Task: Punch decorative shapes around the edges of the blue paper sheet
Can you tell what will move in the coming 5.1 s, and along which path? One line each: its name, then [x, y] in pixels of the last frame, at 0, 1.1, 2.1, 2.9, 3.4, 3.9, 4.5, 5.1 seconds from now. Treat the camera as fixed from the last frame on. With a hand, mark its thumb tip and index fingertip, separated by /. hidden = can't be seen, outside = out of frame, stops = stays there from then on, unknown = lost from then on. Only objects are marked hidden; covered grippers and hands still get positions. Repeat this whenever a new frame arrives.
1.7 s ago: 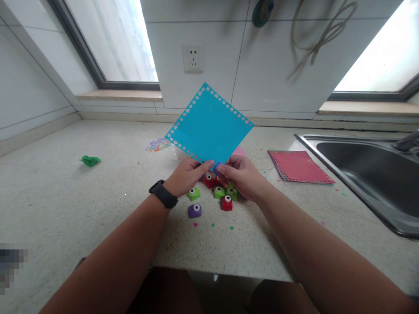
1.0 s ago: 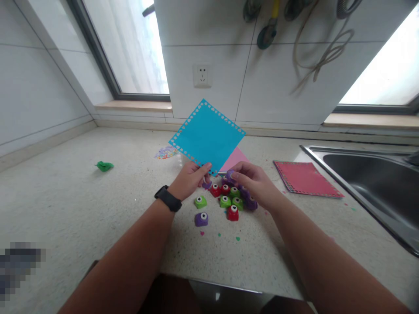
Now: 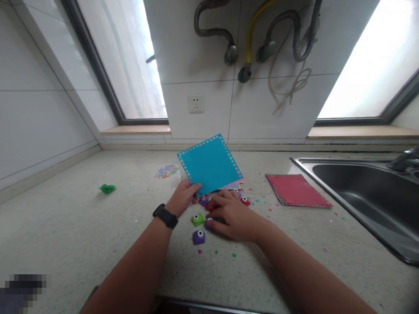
blue paper sheet: [209, 165] [213, 167] [211, 169] [198, 162] [198, 161] [199, 162] [200, 163] [200, 166]
red craft punch: [245, 201] [245, 201] [245, 201] [245, 201] [245, 201] [247, 205] [255, 168] [257, 175]
left hand: [203, 184]/[203, 192] [198, 176]/[196, 187] [194, 174]/[195, 179] [196, 175]/[192, 184] [195, 175]/[191, 183] [197, 175]/[194, 183] [202, 178]/[197, 189] [200, 178]/[192, 190]
right hand: [208, 224]/[209, 223] [231, 176]/[231, 180] [228, 183]/[227, 177] [224, 193]/[223, 193] [242, 185]/[241, 187] [247, 205]/[243, 204] [248, 175]/[256, 164] [240, 186]/[248, 172]

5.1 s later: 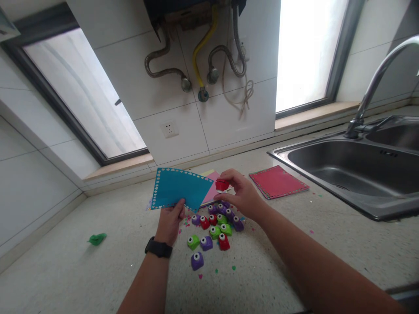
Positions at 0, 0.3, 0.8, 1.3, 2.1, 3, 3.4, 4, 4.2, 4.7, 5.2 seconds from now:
blue paper sheet: [181, 188] [182, 188] [182, 188] [190, 185] [192, 184] [192, 186] [191, 186] [190, 189] [190, 187] [189, 183] [188, 181]
red craft punch: [222, 185] [221, 185] [220, 185] [215, 194] [214, 194] [212, 197] [210, 197] [205, 203] [204, 206] [205, 205] [201, 210]
left hand: [184, 199]/[180, 213] [184, 199]/[180, 213] [185, 200]/[180, 213] [187, 201]/[185, 210] [191, 202]/[189, 214] [192, 200]/[190, 213] [191, 199]/[190, 212] [192, 198]/[192, 210] [193, 198]/[193, 211] [192, 199]/[193, 207] [191, 198]/[193, 196]
right hand: [214, 198]/[219, 183] [214, 198]/[218, 183] [213, 197]/[216, 183] [210, 193]/[213, 195] [211, 184]/[219, 196] [208, 185]/[215, 200] [206, 188]/[213, 200] [201, 194]/[210, 207] [199, 196]/[209, 208] [200, 196]/[208, 208] [197, 200]/[204, 213]

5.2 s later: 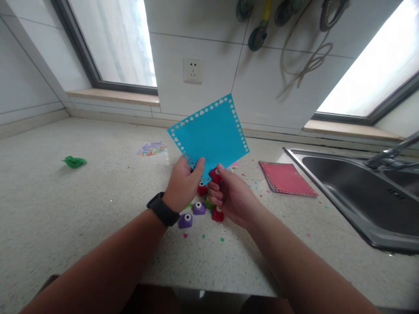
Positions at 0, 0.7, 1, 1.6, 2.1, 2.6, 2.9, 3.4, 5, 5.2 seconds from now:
blue paper sheet: [209, 138] [207, 136] [208, 134] [206, 135] [206, 134] [201, 154] stops
left hand: [206, 157]/[207, 157] [206, 156]/[208, 151] [207, 156]/[209, 152] [206, 156]/[209, 155] [205, 156]/[206, 158] [201, 156]/[195, 170] [201, 156]/[199, 170] [201, 155]/[203, 167] [203, 156]/[206, 162] [203, 156]/[207, 160]

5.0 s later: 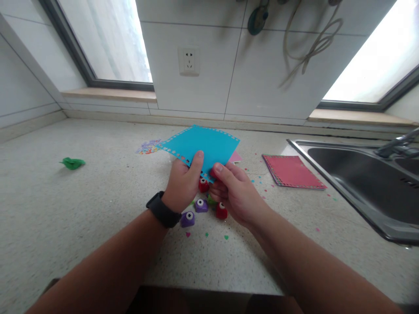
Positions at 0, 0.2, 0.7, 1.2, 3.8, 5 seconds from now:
blue paper sheet: [202, 148] [199, 146] [198, 144] [202, 145] [205, 151] [217, 159]
left hand: [202, 151]/[206, 158] [202, 151]/[208, 155] [207, 154]/[215, 158] [222, 162]/[225, 169] [204, 160]/[210, 168] [204, 176]/[203, 180]
right hand: [213, 162]/[221, 175] [212, 162]/[221, 175] [216, 159]/[222, 172] [215, 159]/[221, 171] [233, 156]/[232, 162] [239, 163]/[228, 154]

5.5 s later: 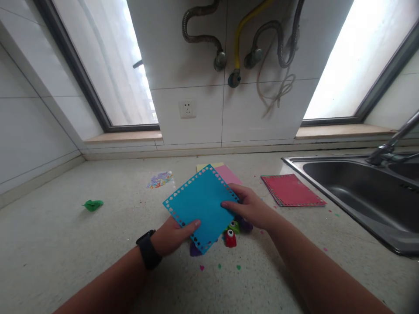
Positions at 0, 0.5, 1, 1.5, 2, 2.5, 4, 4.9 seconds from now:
blue paper sheet: [202, 206] [202, 202] [201, 199] [201, 198] [190, 189] [189, 189] [182, 196] [185, 196]
green craft punch: [228, 215] [228, 215] [228, 215] [228, 215] [228, 215] [228, 215] [239, 183] [232, 191]
left hand: [200, 219]/[206, 215] [199, 213]/[206, 205] [198, 212]/[205, 208] [196, 210]/[202, 200] [191, 201]/[195, 194] [193, 202]/[192, 208] [190, 222]/[190, 211] [191, 222]/[191, 213]
right hand: [223, 203]/[216, 193] [227, 191]/[222, 188] [234, 190]/[225, 184] [233, 186]/[227, 183] [234, 192]/[232, 193] [229, 216]/[227, 212] [235, 193]/[241, 180] [229, 199]/[229, 187]

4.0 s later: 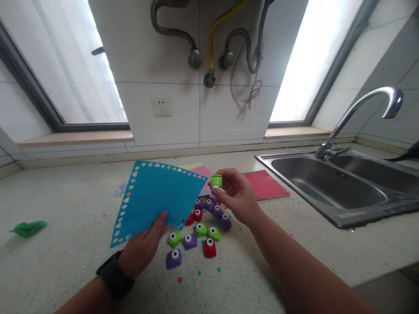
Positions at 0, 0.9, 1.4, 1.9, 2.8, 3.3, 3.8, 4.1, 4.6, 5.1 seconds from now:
blue paper sheet: [157, 201] [160, 201] [164, 195] [168, 192] [165, 191] [163, 190] stops
green craft punch: [216, 181] [209, 190] [197, 200] [192, 206] [189, 207] [187, 209] [186, 209] [188, 209] [186, 212] [185, 212]
left hand: [166, 229]/[166, 217] [168, 229]/[168, 219] [172, 216]/[174, 216] [174, 212]/[177, 209] [174, 210]/[178, 206] [174, 209]/[179, 210] [173, 209]/[177, 210] [173, 209]/[177, 214] [172, 208]/[174, 219] [171, 208]/[168, 229]
right hand: [212, 192]/[218, 177] [206, 199]/[206, 186] [197, 197]/[195, 199] [190, 204]/[193, 210] [186, 198]/[196, 212] [183, 198]/[190, 214] [183, 199]/[190, 216] [183, 199]/[195, 216] [181, 202]/[192, 218] [180, 203]/[190, 220]

